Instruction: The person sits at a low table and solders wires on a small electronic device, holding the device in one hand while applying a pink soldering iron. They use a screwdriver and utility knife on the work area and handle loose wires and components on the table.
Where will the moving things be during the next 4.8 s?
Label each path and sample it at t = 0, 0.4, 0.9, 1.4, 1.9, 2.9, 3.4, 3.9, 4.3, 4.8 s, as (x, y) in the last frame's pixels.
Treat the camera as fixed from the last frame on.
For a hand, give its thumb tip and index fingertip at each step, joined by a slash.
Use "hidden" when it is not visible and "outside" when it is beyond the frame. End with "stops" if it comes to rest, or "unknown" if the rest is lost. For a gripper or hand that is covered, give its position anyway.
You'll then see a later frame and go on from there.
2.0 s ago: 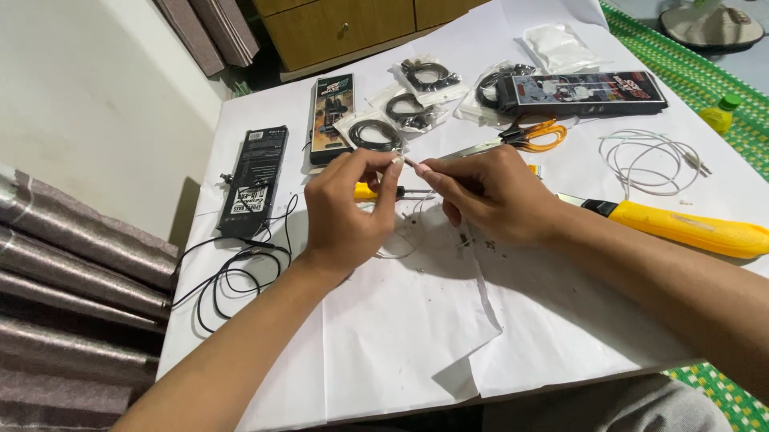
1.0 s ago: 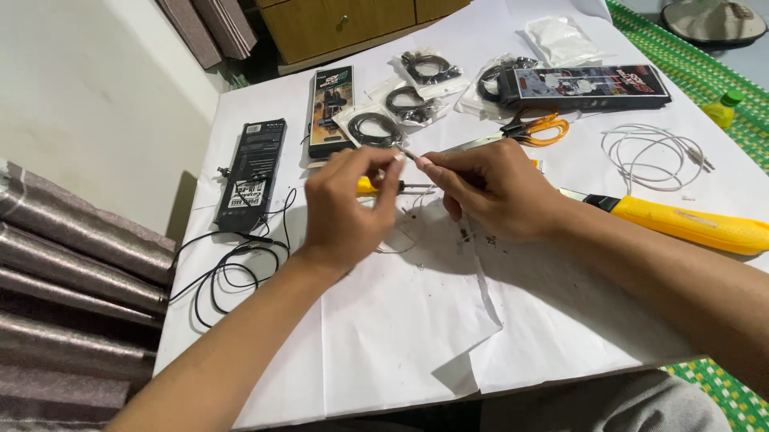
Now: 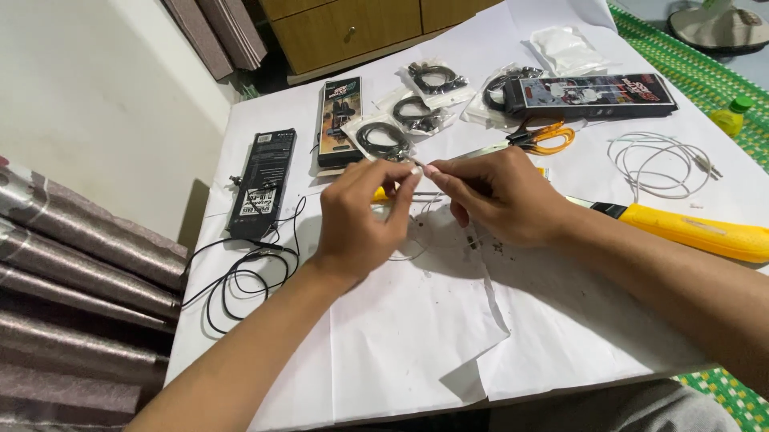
pink soldering iron: (427, 169) (426, 166) (426, 169) (426, 170) (425, 173) (429, 168) (471, 142) (467, 147) stops
white wired earphone: (416, 170) (391, 152) (407, 162) (405, 162) (391, 154) (389, 153) (429, 185) (423, 177) stops
left hand: (420, 176)/(415, 175) (392, 157)/(391, 153) (411, 170)/(407, 160) (407, 170)/(404, 161) (393, 161)/(390, 157) (389, 158)/(389, 157) (427, 191)/(429, 187) (422, 185)/(423, 178) (419, 180)/(421, 177) (416, 178)/(417, 175)
right hand: (443, 177)/(420, 163) (442, 176)/(422, 164) (439, 180)/(418, 165) (439, 178)/(421, 165) (438, 182)/(421, 169) (443, 176)/(424, 167) (474, 117)/(451, 143) (470, 121)/(456, 152) stops

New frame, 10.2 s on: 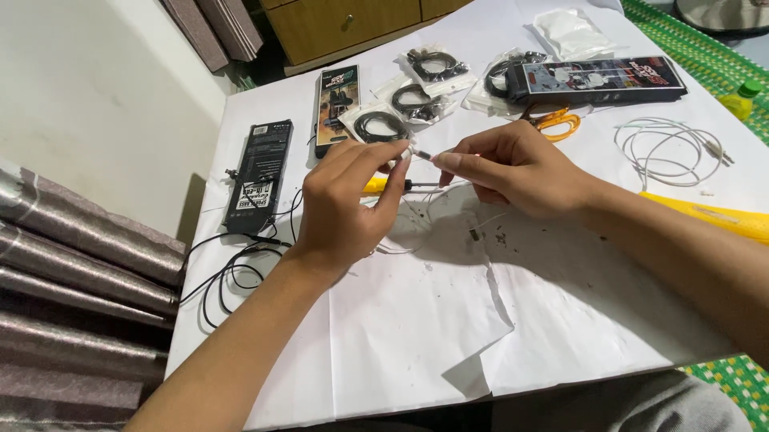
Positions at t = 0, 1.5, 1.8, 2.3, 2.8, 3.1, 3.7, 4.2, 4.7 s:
white wired earphone: (406, 151) (410, 159) (410, 158) (406, 156) (406, 156) (403, 156) (419, 168) (409, 159) (418, 167)
left hand: (406, 161)/(411, 143) (408, 166)/(412, 155) (412, 165)/(412, 153) (405, 161)/(407, 155) (406, 164)/(406, 152) (403, 162)/(404, 154) (419, 177)/(420, 169) (408, 166)/(409, 156) (419, 173)/(420, 167)
right hand: (447, 161)/(445, 193) (442, 171)/(439, 187) (440, 172)/(440, 185) stops

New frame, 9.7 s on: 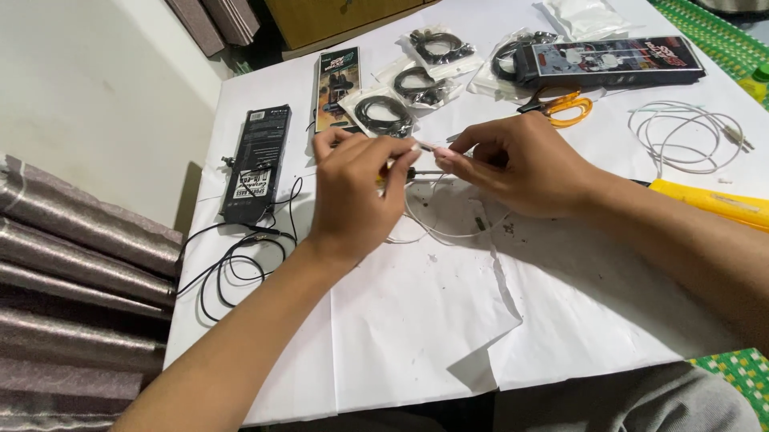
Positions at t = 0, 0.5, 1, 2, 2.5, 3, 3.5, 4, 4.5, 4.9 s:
white wired earphone: (416, 146) (427, 154) (435, 160) (405, 141) (408, 141) (411, 150) (401, 144) (413, 149) (431, 154) (410, 143)
left hand: (420, 152)/(417, 147) (430, 159)/(427, 155) (438, 163)/(435, 158) (406, 147)/(403, 143) (407, 146)/(405, 141) (413, 160)/(410, 159) (404, 150)/(402, 147) (412, 153)/(411, 148) (427, 158)/(427, 158) (407, 150)/(407, 146)

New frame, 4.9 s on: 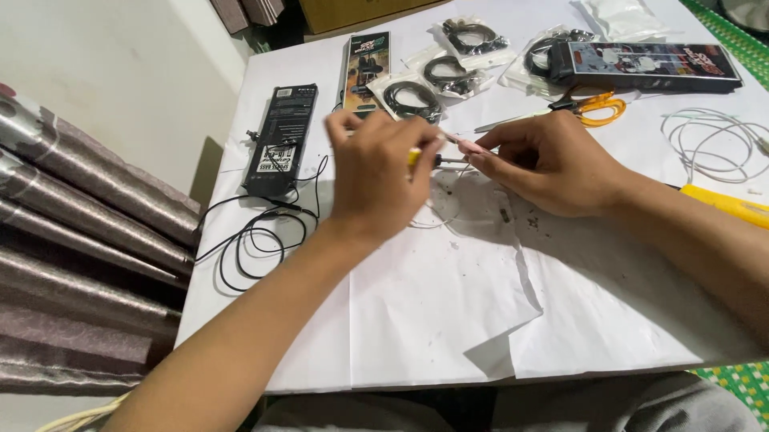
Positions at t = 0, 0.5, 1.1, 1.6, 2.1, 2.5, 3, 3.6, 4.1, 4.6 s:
white wired earphone: (440, 136) (455, 149) (430, 128) (455, 145) (444, 135) (451, 141) (444, 134) (443, 134) (457, 143) (449, 138)
left hand: (437, 142)/(437, 139) (453, 152)/(454, 151) (429, 134)/(429, 127) (451, 152)/(458, 142) (441, 142)/(442, 133) (448, 147)/(453, 137) (439, 141)/(443, 130) (441, 140)/(443, 128) (453, 151)/(458, 137) (446, 147)/(451, 134)

